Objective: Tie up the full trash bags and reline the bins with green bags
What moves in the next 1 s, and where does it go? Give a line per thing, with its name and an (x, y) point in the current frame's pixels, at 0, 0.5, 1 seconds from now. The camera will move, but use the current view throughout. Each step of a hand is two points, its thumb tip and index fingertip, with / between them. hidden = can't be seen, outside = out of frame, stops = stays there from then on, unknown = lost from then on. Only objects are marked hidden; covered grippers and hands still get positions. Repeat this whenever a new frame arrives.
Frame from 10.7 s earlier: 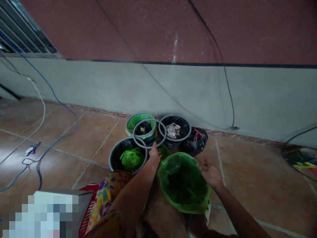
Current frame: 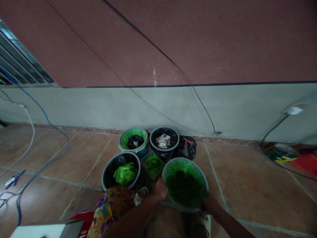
blue bin with green liner: (185, 184) (217, 157) (209, 146)
gray bin rim ring: (185, 184) (218, 156) (210, 143)
left hand: (170, 183)/(170, 183) (196, 156)/(194, 151) (162, 146)/(164, 149)

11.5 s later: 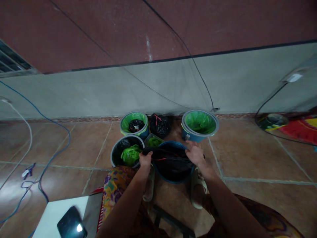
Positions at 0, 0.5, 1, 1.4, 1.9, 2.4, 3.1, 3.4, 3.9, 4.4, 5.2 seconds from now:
right hand: (188, 151)/(186, 144) (183, 150)/(183, 152) (186, 139)/(185, 144) (189, 136)/(186, 138) (192, 130)/(190, 135) (170, 144)/(169, 145) (181, 135)/(181, 134) (184, 158)/(184, 157) (182, 142)/(179, 144) (182, 136)/(180, 132) (182, 145)/(177, 145)

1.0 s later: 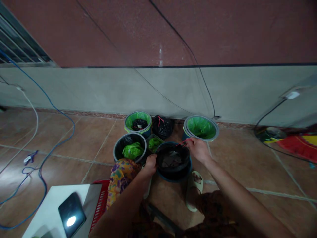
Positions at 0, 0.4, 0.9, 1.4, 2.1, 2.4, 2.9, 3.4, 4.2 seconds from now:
black drawstring bag of paper waste: (173, 160) (175, 160) (178, 156) (175, 157) (174, 158) (174, 160) stops
left hand: (160, 155)/(160, 156) (168, 149)/(168, 144) (176, 134)/(179, 133) (180, 131)/(183, 128) (174, 138)/(176, 142) (176, 140)/(177, 145) (180, 149)/(181, 154) (179, 144)/(180, 150) (177, 145)/(179, 146)
right hand: (188, 140)/(186, 145) (191, 136)/(188, 139) (194, 131)/(192, 135) (172, 142)/(171, 144) (183, 135)/(183, 135) (183, 158)/(184, 157) (183, 142)/(180, 144) (183, 137)/(182, 134) (183, 146)/(178, 145)

